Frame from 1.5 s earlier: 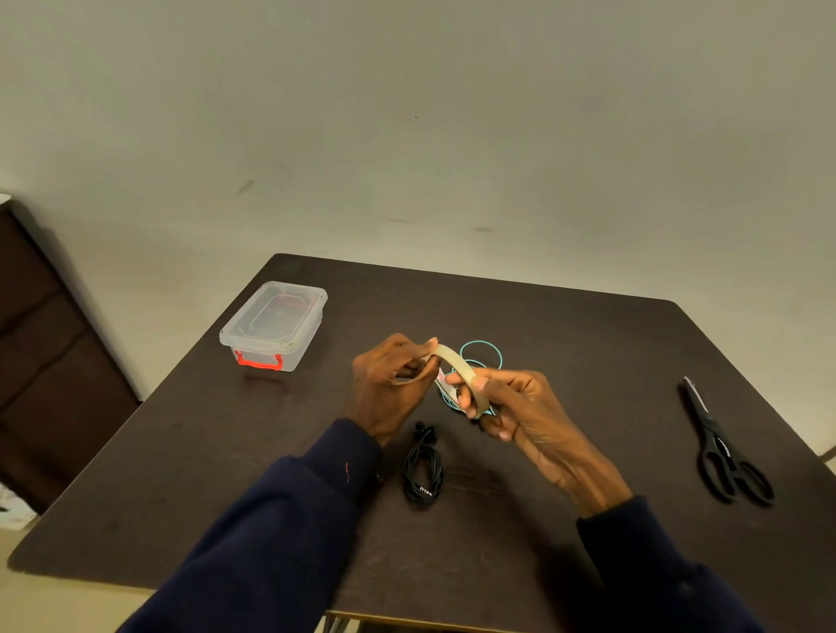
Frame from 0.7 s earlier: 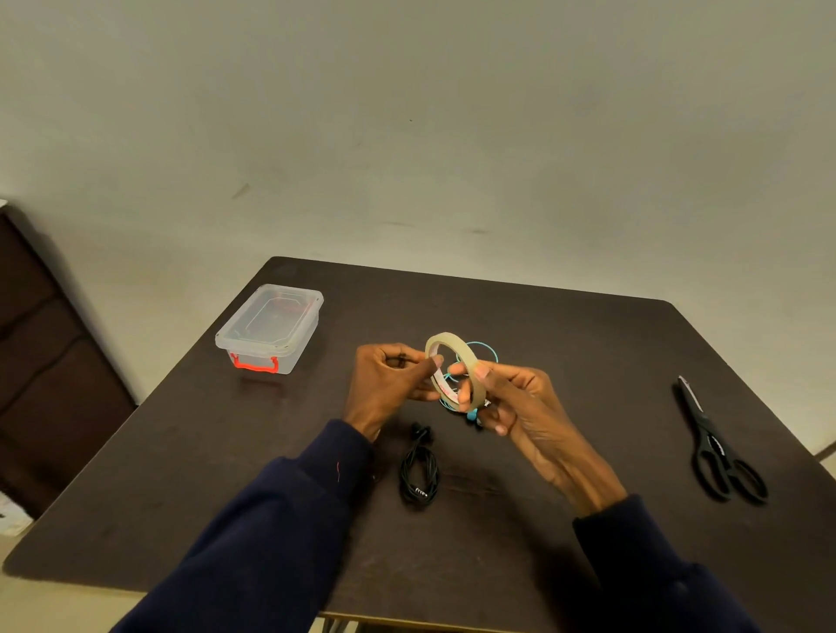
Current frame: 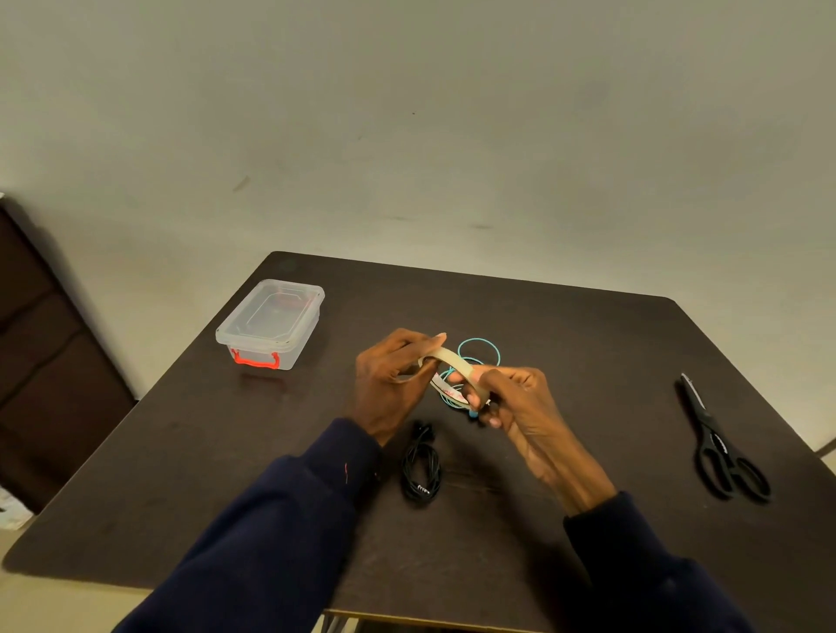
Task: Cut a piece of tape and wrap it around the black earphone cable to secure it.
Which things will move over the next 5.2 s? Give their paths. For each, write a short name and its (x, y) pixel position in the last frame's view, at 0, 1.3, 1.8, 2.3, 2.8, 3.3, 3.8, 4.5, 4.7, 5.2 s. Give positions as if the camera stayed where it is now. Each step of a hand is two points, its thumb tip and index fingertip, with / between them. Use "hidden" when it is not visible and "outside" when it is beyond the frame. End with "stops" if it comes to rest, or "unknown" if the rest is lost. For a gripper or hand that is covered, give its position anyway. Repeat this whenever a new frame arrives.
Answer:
roll of clear tape: (455, 375) (463, 379) (452, 374) (462, 382) (469, 408) (498, 438) (494, 430) (509, 438) (490, 432) (496, 430)
left hand: (436, 357)/(437, 327) (445, 362)/(442, 341) (438, 351)/(432, 332) (463, 370)/(462, 353) (469, 356)/(466, 361) (493, 356)/(488, 363) (500, 370)/(488, 361) (507, 364)/(494, 358) (501, 363)/(487, 357) (506, 374)/(497, 356)
right hand: (471, 371)/(450, 382) (478, 384)/(461, 396) (464, 397)/(454, 376) (457, 395)/(456, 376) (462, 411)/(461, 401) (500, 406)/(491, 428) (487, 421)/(490, 423) (494, 416)/(500, 429) (515, 429)/(513, 431) (706, 458)/(756, 465)

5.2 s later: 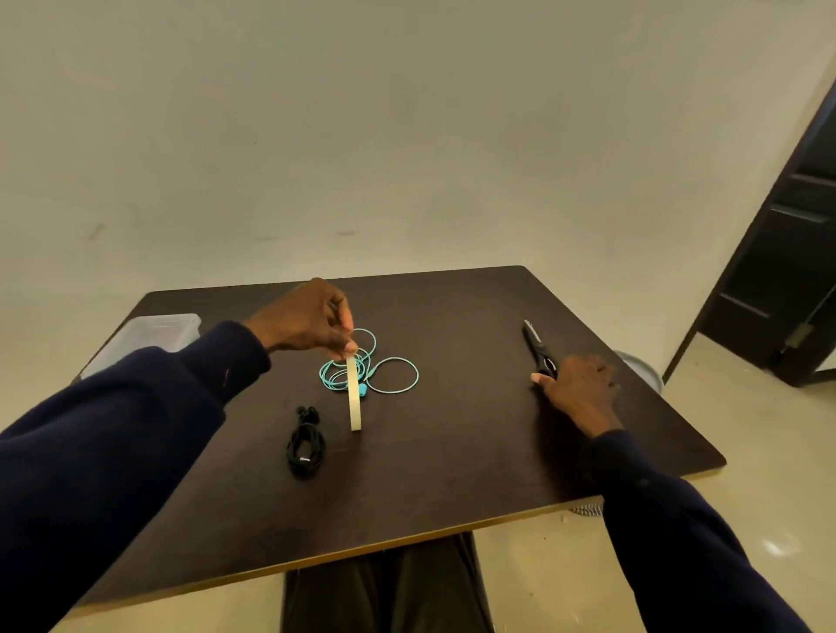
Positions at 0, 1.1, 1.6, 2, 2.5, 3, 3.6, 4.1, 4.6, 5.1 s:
roll of clear tape: (354, 393) (321, 384) (317, 382) (316, 380) (317, 385) (308, 390) (312, 391) (329, 389) (353, 380) (385, 371)
black scissors: (546, 365) (416, 375) (413, 378) (409, 367) (391, 356) (389, 358) (395, 369) (497, 363) (504, 358) (508, 358)
left hand: (352, 345)/(343, 333) (325, 339)/(318, 329) (323, 339)/(315, 329) (325, 336)/(315, 326) (325, 340)/(316, 328) (324, 330)/(317, 324) (332, 369)/(304, 337) (333, 366)/(311, 339) (354, 357)/(330, 333) (367, 351)/(345, 332)
right hand: (536, 377)/(573, 373) (434, 376)/(412, 378) (436, 408)/(416, 365) (430, 405)/(415, 353) (415, 375)/(396, 341) (414, 372)/(395, 345) (423, 387)/(403, 357) (499, 384)/(511, 358) (494, 387)/(510, 355) (365, 413)/(385, 341)

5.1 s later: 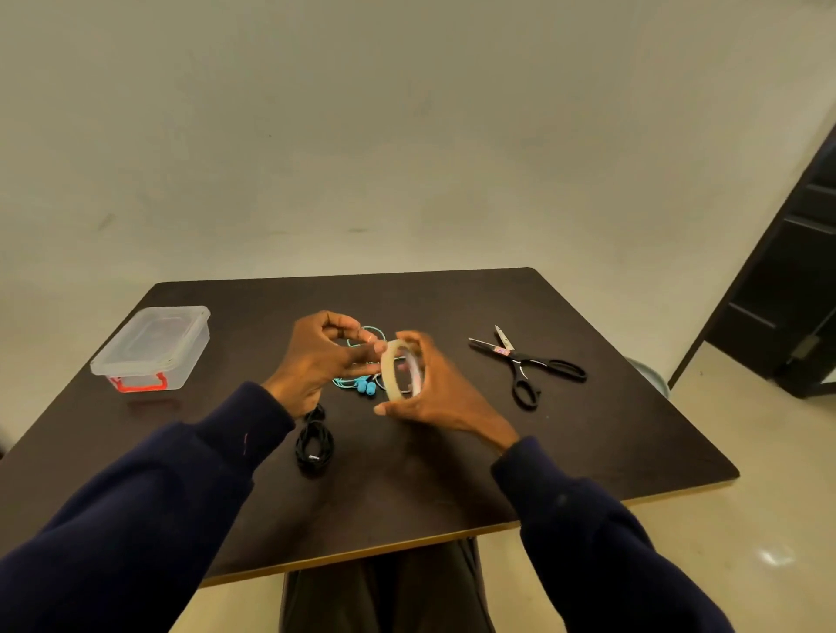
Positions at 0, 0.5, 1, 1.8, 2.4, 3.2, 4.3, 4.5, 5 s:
roll of clear tape: (401, 372) (515, 354) (521, 360) stops
small piece of clear tape: (379, 347) (346, 365) (352, 373) (318, 390) (328, 392) (343, 389) (319, 382) (320, 373) (334, 371)
black earphone cable: (313, 442) (313, 442) (313, 442) (313, 442) (314, 438) (303, 430) (318, 408) (323, 406) (337, 392)
left hand: (382, 350)/(359, 331) (350, 361)/(349, 362) (339, 360)/(346, 369) (308, 367)/(303, 374) (319, 431)/(289, 412) (305, 428)/(281, 417) (313, 393)/(325, 390) (318, 388)/(330, 387) (333, 379)/(344, 382)
right hand: (378, 413)/(398, 341) (502, 381)/(521, 344) (370, 378)/(369, 368) (324, 390)/(323, 393) (333, 394)/(332, 391) (346, 396)/(345, 389) (326, 391)/(325, 378) (325, 383)/(325, 371) (338, 370)/(350, 333)

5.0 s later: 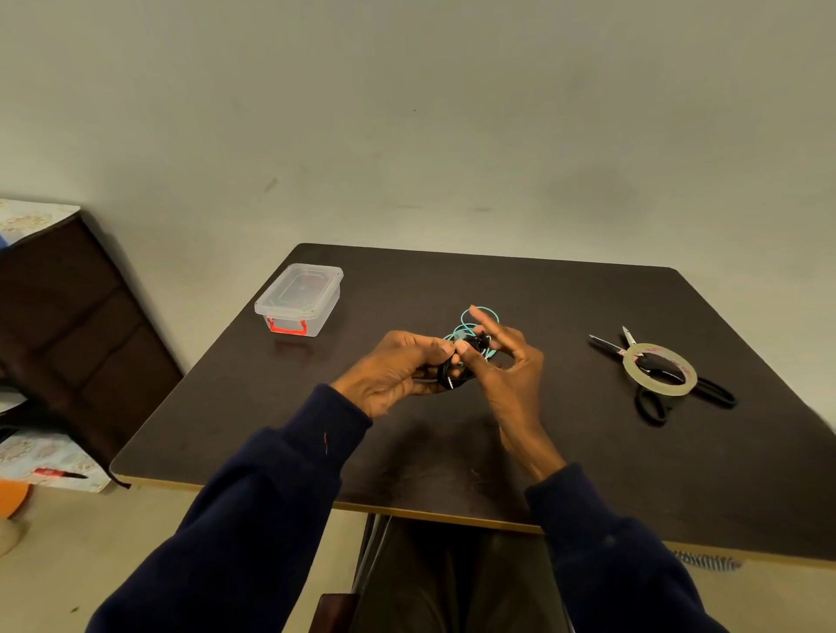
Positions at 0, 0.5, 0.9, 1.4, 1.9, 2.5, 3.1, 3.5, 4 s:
black earphone cable: (460, 364) (469, 365) (473, 357) (477, 358) (471, 359) (471, 363) (473, 365) (477, 371) (477, 383)
left hand: (456, 351)/(465, 357) (466, 356)/(474, 356) (465, 355)/(475, 347) (471, 358)/(463, 339) (461, 349)/(464, 337) (463, 352)/(467, 340) (465, 353)/(468, 344) (462, 362)/(467, 347) (459, 372)/(463, 356)
right hand: (461, 344)/(477, 310) (474, 344)/(478, 331) (476, 345)/(469, 325) (477, 350)/(476, 349) (477, 345)/(470, 355) (469, 360)/(471, 340) (475, 359)/(477, 343) (487, 348)/(477, 344) (477, 365)/(473, 365)

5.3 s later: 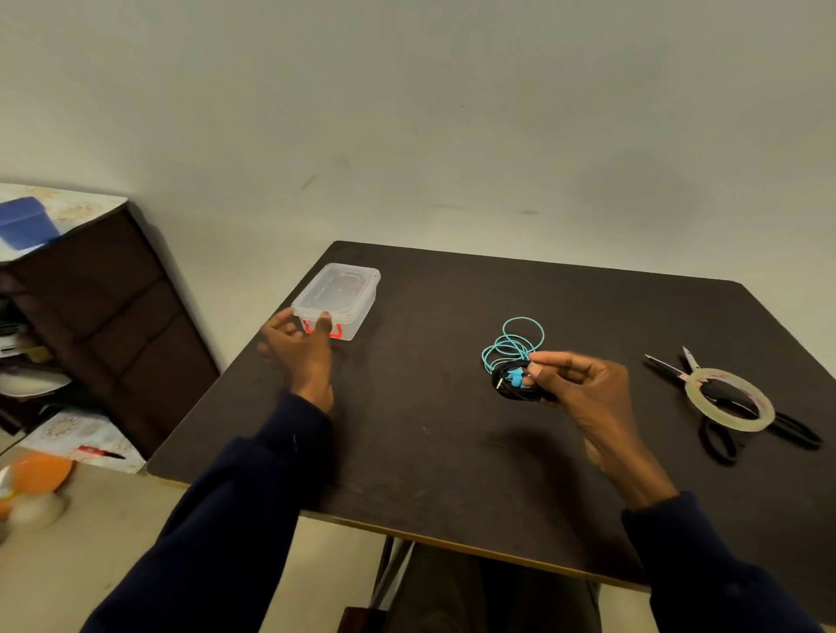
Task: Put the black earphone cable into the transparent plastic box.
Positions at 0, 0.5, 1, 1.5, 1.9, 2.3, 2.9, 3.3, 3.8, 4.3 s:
black earphone cable: (521, 381) (536, 370) (593, 391) (705, 464) (717, 461) (694, 427) (559, 414) (509, 421) (504, 427) (507, 416)
transparent plastic box with red clips: (337, 311) (342, 309) (415, 395) (544, 441) (547, 434) (531, 426) stops
transparent plastic lid: (336, 292) (342, 292) (415, 379) (554, 430) (560, 424) (549, 399) (415, 338) (410, 369) (427, 383) (430, 384)
left hand: (327, 314)/(294, 311) (330, 303)/(312, 303) (380, 387)/(380, 366) (509, 411)/(505, 373) (532, 457)/(518, 369) (522, 419)/(503, 360) (371, 311)/(390, 348) (383, 359)/(376, 363) (402, 375)/(377, 376) (428, 416)/(408, 369)
right hand: (531, 371)/(531, 358) (539, 364)/(538, 356) (580, 375)/(577, 366) (663, 424)/(656, 413) (661, 416)/(656, 407) (664, 390)/(656, 383) (544, 385)/(544, 377) (512, 402)/(521, 406) (509, 410)/(524, 410) (577, 469)/(575, 380)

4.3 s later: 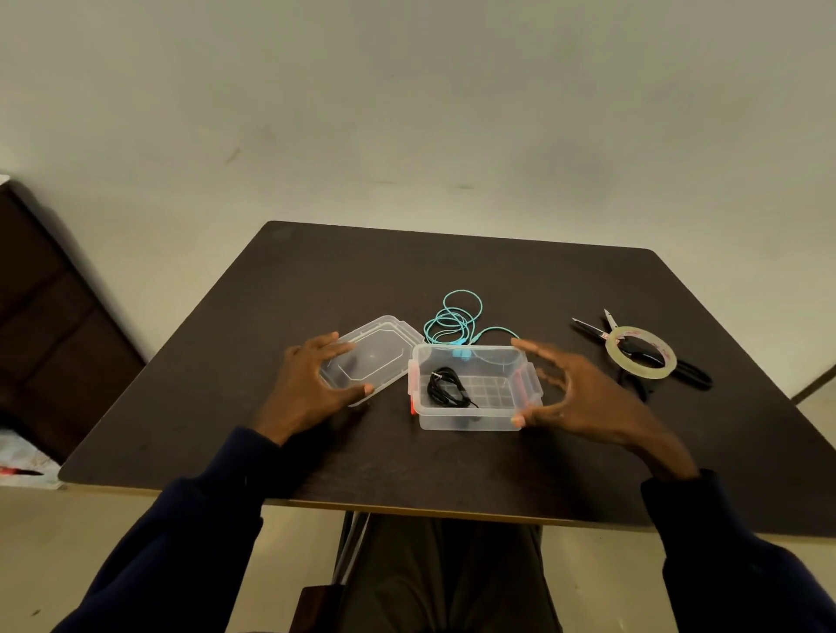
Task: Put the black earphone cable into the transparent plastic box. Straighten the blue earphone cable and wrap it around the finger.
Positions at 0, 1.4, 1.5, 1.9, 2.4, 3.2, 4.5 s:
transparent plastic box with red clips: (474, 388) (450, 376) (443, 374) (376, 343) (413, 304) (422, 295) (422, 295)
transparent plastic lid: (372, 358) (359, 354) (349, 349) (298, 324) (339, 292) (349, 289) (349, 289)
blue earphone cable: (456, 322) (456, 322) (456, 322) (456, 322) (456, 322) (482, 319) (472, 380)
left hand: (373, 389)/(351, 345) (373, 399)/(347, 364) (366, 393)/(339, 363) (322, 365)/(293, 343) (364, 330)/(337, 304) (377, 308)/(377, 276) (450, 389)/(435, 368)
right hand: (511, 424)/(509, 343) (482, 411)/(491, 337) (469, 408)/(483, 337) (396, 368)/(420, 309) (434, 322)/(456, 276) (492, 345)/(489, 322) (494, 394)/(495, 385)

